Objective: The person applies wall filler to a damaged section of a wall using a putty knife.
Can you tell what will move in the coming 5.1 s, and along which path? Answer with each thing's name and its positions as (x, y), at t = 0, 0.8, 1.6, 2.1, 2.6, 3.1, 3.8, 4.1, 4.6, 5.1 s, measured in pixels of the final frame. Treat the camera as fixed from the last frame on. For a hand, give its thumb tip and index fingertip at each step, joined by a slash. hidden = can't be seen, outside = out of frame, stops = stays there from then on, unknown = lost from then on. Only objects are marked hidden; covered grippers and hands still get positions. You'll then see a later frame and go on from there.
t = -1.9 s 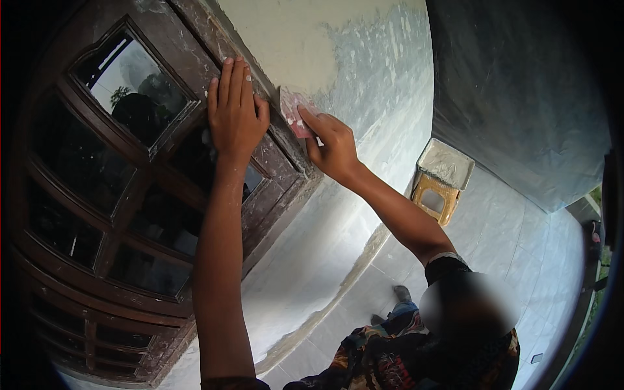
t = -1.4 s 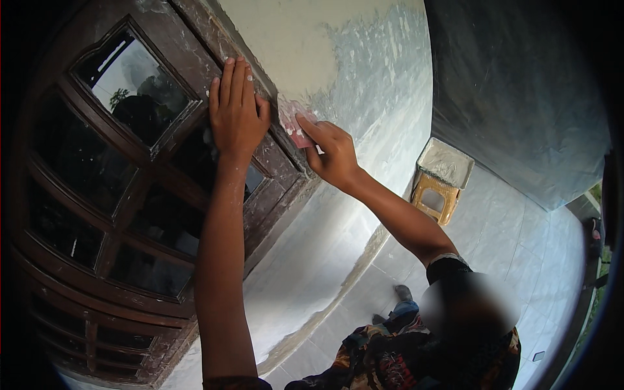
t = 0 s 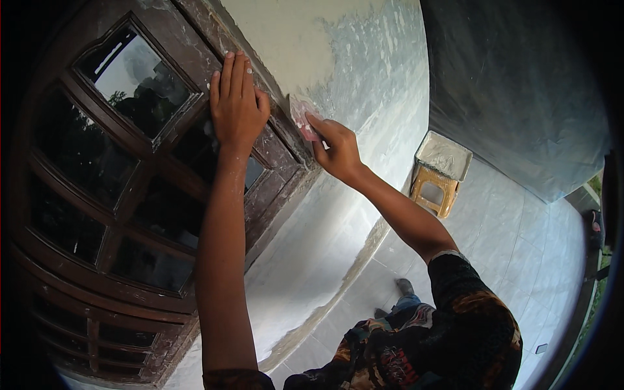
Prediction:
red plastic putty scraper: (305, 116) (333, 65) (425, 124) (473, 140) (464, 145) (449, 170) (441, 185) (452, 181) (429, 170) (440, 165)
left hand: (253, 85)/(247, 60) (255, 81)/(251, 56) (302, 116)/(288, 91) (429, 139)/(420, 121) (442, 141)/(434, 130) (435, 165)/(428, 158) (435, 176)/(427, 169) stops
right hand: (321, 129)/(310, 106) (339, 90)/(339, 65) (426, 135)/(420, 137) (475, 146)/(470, 147) (466, 147)/(462, 149) (452, 173)/(453, 175) (448, 187)/(446, 188) (454, 181)/(452, 180) (436, 172)/(434, 172) (445, 166)/(444, 166)

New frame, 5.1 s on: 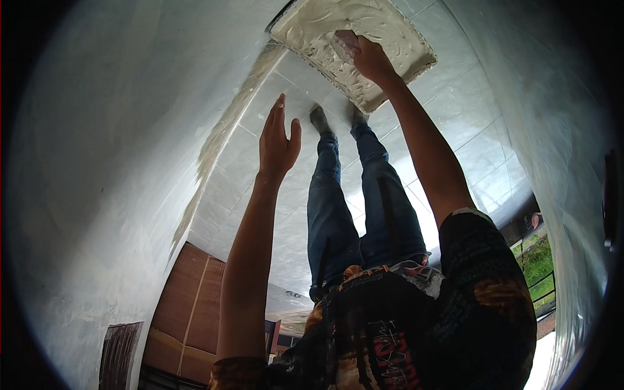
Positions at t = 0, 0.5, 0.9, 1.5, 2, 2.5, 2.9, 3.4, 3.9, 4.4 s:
red plastic putty scraper: (345, 43) (350, 44) (333, 49) (340, 69) (235, 149) (122, 346) outside hidden (69, 351) (68, 353)
left hand: (297, 119)/(284, 94) (297, 122)/(284, 97) (300, 125)/(287, 100) (274, 128)/(255, 102) (169, 201)/(128, 178) (118, 343)/(96, 354) (110, 373)/outside unknown
right hand: (354, 49)/(357, 45) (354, 50)/(357, 44) (339, 53)/(340, 45) (352, 68)/(345, 66) (261, 160)/(238, 139) (141, 354)/(115, 343) outside unknown

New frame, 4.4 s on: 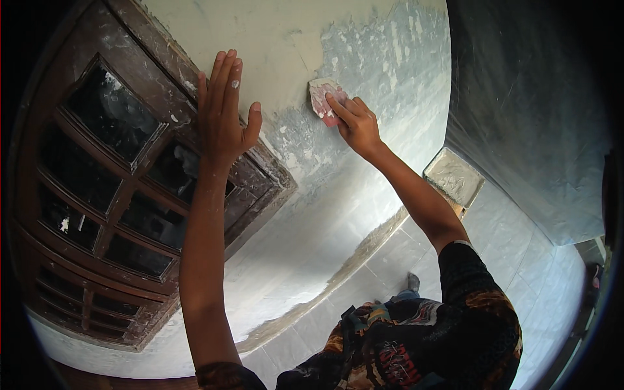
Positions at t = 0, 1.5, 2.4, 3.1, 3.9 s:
red plastic putty scraper: (327, 100) (296, 111) (316, 109) (318, 71) (292, 122)
right hand: (340, 110)/(326, 89) (312, 117)/(300, 91) (323, 126)/(316, 101) (325, 98)/(320, 70) (306, 141)/(293, 118)

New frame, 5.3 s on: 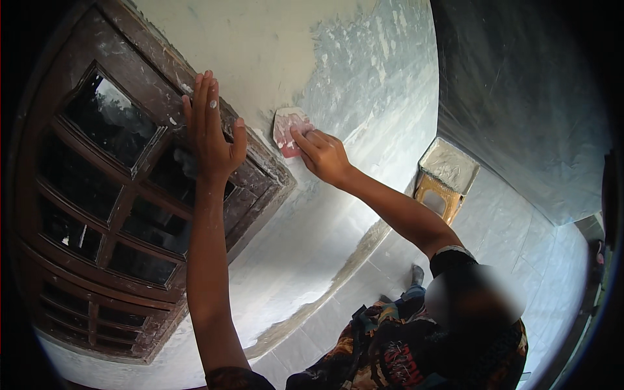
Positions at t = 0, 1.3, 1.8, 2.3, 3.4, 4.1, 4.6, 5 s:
red plastic putty scraper: (292, 131) (308, 58) (309, 56) (309, 54) (293, 88) (306, 121) (306, 107) (301, 67)
left hand: (237, 115)/(216, 75) (213, 103)/(187, 70) (223, 101)/(201, 63) (203, 94)/(183, 60) unknown
right hand: (303, 135)/(294, 114) (322, 81)/(312, 57) (318, 84)/(310, 59) (316, 82)/(311, 57) (305, 110)/(296, 84) (314, 136)/(307, 113) (314, 127)/(306, 102) (308, 91)/(302, 66)

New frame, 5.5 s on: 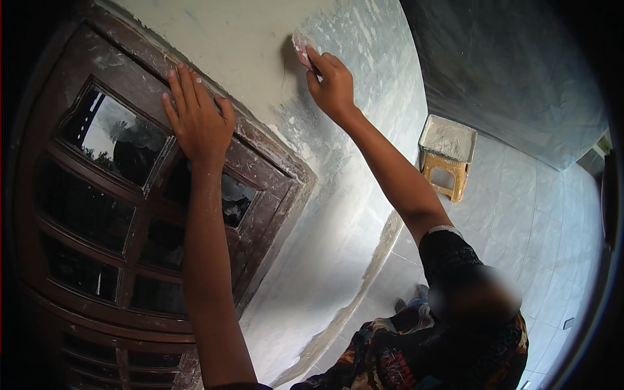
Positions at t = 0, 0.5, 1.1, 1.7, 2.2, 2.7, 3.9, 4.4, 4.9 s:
red plastic putty scraper: (303, 51) (302, 56) (309, 62) (305, 79) (293, 60) (292, 73) (306, 45) stops
right hand: (311, 74)/(306, 48) (313, 73)/(303, 54) (318, 85)/(311, 61) (316, 104)/(313, 79) (302, 92)/(299, 61) (302, 104)/(297, 72) (313, 70)/(310, 48) stops

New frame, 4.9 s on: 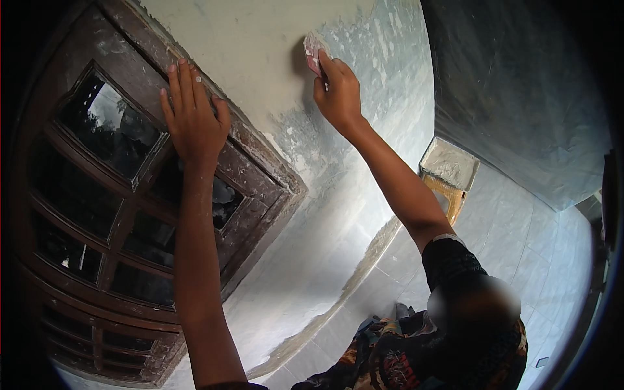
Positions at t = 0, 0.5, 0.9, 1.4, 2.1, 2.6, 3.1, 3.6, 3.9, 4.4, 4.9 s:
red plastic putty scraper: (315, 54) (317, 57) (310, 88) (311, 89) (300, 69) (293, 68) (297, 42) (294, 39) (293, 109) (290, 128) (294, 127)
right hand: (320, 82)/(318, 56) (320, 88)/(320, 62) (317, 117)/(313, 88) (319, 118)/(315, 90) (318, 94)/(307, 66) (310, 94)/(300, 69) (311, 66)/(304, 42) (310, 67)/(302, 42) (311, 125)/(293, 104) (314, 135)/(294, 113) (316, 142)/(298, 119)

